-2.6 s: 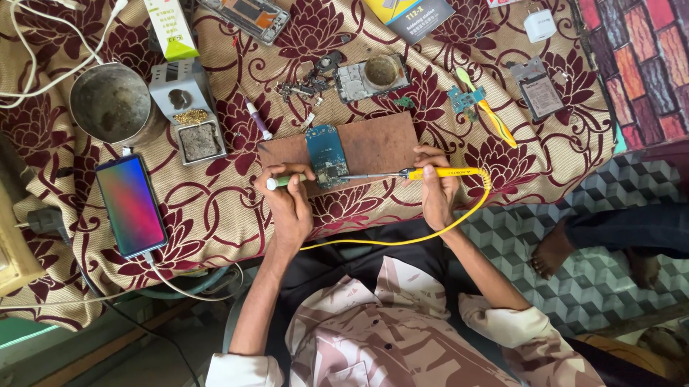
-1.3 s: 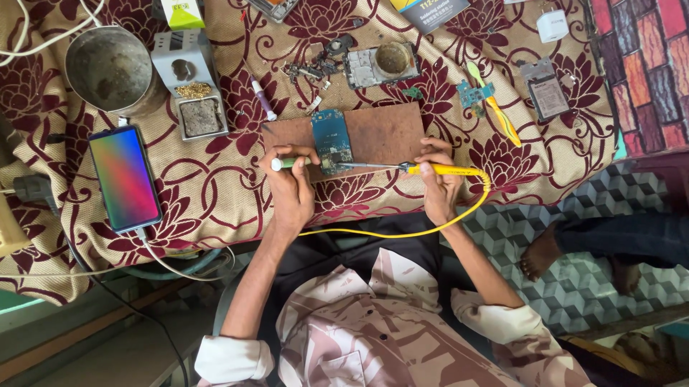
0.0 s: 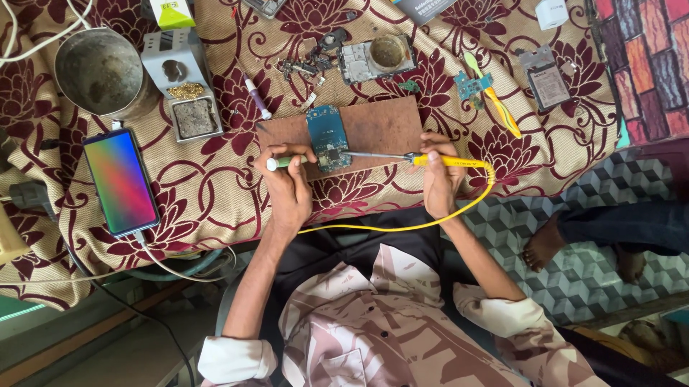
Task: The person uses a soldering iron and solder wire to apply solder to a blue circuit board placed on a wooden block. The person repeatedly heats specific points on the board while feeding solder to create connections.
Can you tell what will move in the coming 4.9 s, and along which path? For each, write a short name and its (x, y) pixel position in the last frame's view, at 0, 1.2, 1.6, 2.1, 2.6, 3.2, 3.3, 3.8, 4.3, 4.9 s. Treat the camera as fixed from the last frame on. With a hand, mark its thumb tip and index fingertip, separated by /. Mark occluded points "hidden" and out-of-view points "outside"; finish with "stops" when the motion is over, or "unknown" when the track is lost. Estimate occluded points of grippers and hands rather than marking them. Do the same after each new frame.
yellow soldering iron: (422, 159) (432, 87) (431, 84) (435, 148) (421, 167) (416, 169) (415, 169) (405, 179) (390, 161) (381, 193)
left hand: (294, 158)/(286, 147) (308, 156)/(297, 147) (302, 156)/(293, 147) (298, 158)/(289, 148) (295, 163)/(286, 154) (295, 162)/(285, 153) (296, 162)/(286, 154) (300, 154)/(292, 144) stops
right hand: (432, 156)/(425, 154) (432, 89)/(433, 79) (435, 89)/(438, 77) (453, 140)/(439, 140) (432, 162)/(420, 159) (425, 166)/(416, 163) (424, 166)/(415, 163) (408, 177)/(412, 172) (381, 154)/(396, 166) (382, 185)/(392, 201)

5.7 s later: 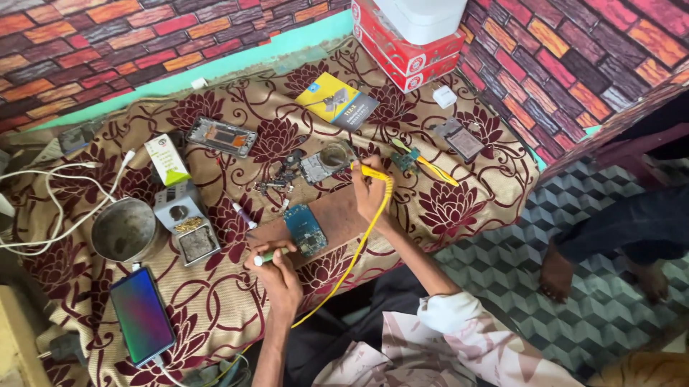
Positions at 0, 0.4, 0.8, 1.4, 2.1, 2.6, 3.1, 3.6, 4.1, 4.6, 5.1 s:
yellow soldering iron: (363, 169) (369, 171) (392, 207) (399, 210) (394, 210) (392, 210) (393, 212) (395, 213) (396, 218) (406, 216) (412, 209)
green and white screwdriver: (270, 256) (267, 258) (257, 264) (298, 252) (249, 222) (270, 219) (245, 233) (251, 237) (256, 241) (262, 247) (264, 249)
blue circuit board: (305, 230) (305, 230) (305, 230) (305, 227) (305, 230) (307, 239) (309, 239) (315, 242) (317, 243) (317, 237) (314, 237)
left hand: (278, 251)/(271, 247) (274, 250)/(267, 249) (265, 261)/(256, 253) (305, 251)/(302, 246) (247, 223)/(251, 218) (259, 223)/(267, 216) (242, 233)/(242, 224) (246, 234)/(247, 230) (253, 239)/(252, 234) (259, 245)/(258, 241) (265, 249)/(260, 242)
right hand: (355, 164)/(359, 172) (369, 177)/(371, 168) (404, 207)/(393, 202) (413, 205)/(402, 203) (407, 205)/(399, 208) (404, 208)/(400, 210) (408, 206)/(398, 211) (411, 205)/(398, 211) (408, 210)/(399, 214) (415, 208)/(409, 210) (431, 200)/(418, 205)

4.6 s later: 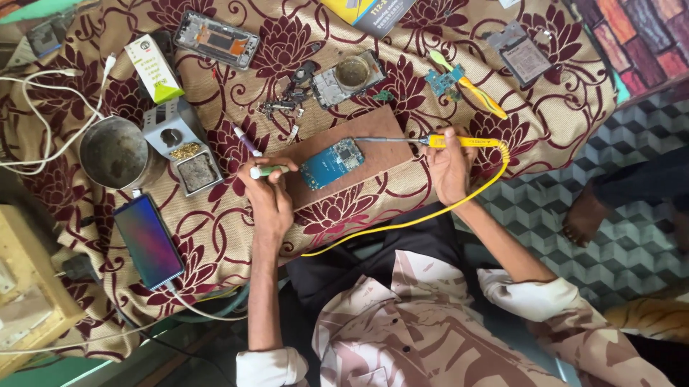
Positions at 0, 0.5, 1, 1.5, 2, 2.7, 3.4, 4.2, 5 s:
yellow soldering iron: (436, 141) (444, 133) (443, 141) (440, 145) (433, 140) (422, 141) (425, 133) (426, 126) (433, 125)
green and white screwdriver: (270, 170) (272, 172) (268, 173) (266, 172) (291, 163) (289, 172) (289, 172) (289, 172) (274, 156)
left hand: (269, 166)/(267, 162) (275, 171)/(269, 163) (270, 170)/(266, 159) (268, 170)/(265, 159) (289, 175)/(299, 165) (382, 255)/(407, 232) (504, 354)/(499, 317) (302, 183)/(268, 178) (259, 150)/(259, 140)
right hand: (449, 133)/(441, 135) (470, 124)/(452, 128) (463, 130)/(446, 136) (454, 132)/(444, 141) (448, 127)/(434, 136) (434, 131)/(421, 139) (444, 122)/(427, 127) (445, 114)/(429, 118) (453, 113)/(435, 117)

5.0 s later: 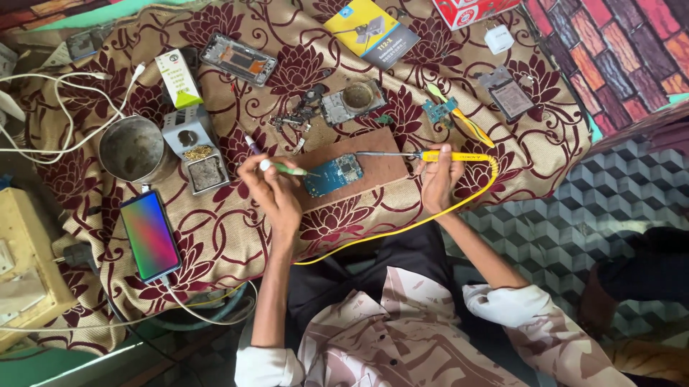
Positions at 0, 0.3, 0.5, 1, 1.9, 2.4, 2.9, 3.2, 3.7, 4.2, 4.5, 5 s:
yellow soldering iron: (430, 156) (428, 160) (425, 164) (421, 169) (421, 172) (423, 176) (421, 176) (421, 179) (423, 177) (427, 175) (430, 169) (433, 171)
green and white screwdriver: (283, 169) (278, 170) (263, 172) (255, 177) (277, 178) (275, 181) (275, 180) (269, 182) (272, 183) (278, 182) (269, 185) (276, 185)
left hand: (268, 165)/(269, 156) (266, 172)/(263, 151) (250, 173)/(233, 151) (240, 178)/(224, 157) (270, 177)/(245, 151) (266, 181)/(246, 158) (266, 183)/(244, 158) (258, 183)/(231, 159) (260, 184)/(234, 161) (275, 181)/(235, 167) (269, 189)/(226, 172) (277, 187)/(255, 167)
right hand: (448, 147)/(432, 149) (445, 150)/(432, 154) (441, 154)/(428, 159) (433, 159)/(422, 166) (432, 162)/(421, 168) (435, 166)/(424, 172) (434, 166)/(421, 172) (434, 169)/(422, 174) (436, 169)/(424, 174) (443, 166)/(431, 171) (450, 164)/(434, 165) (453, 170)/(437, 164)

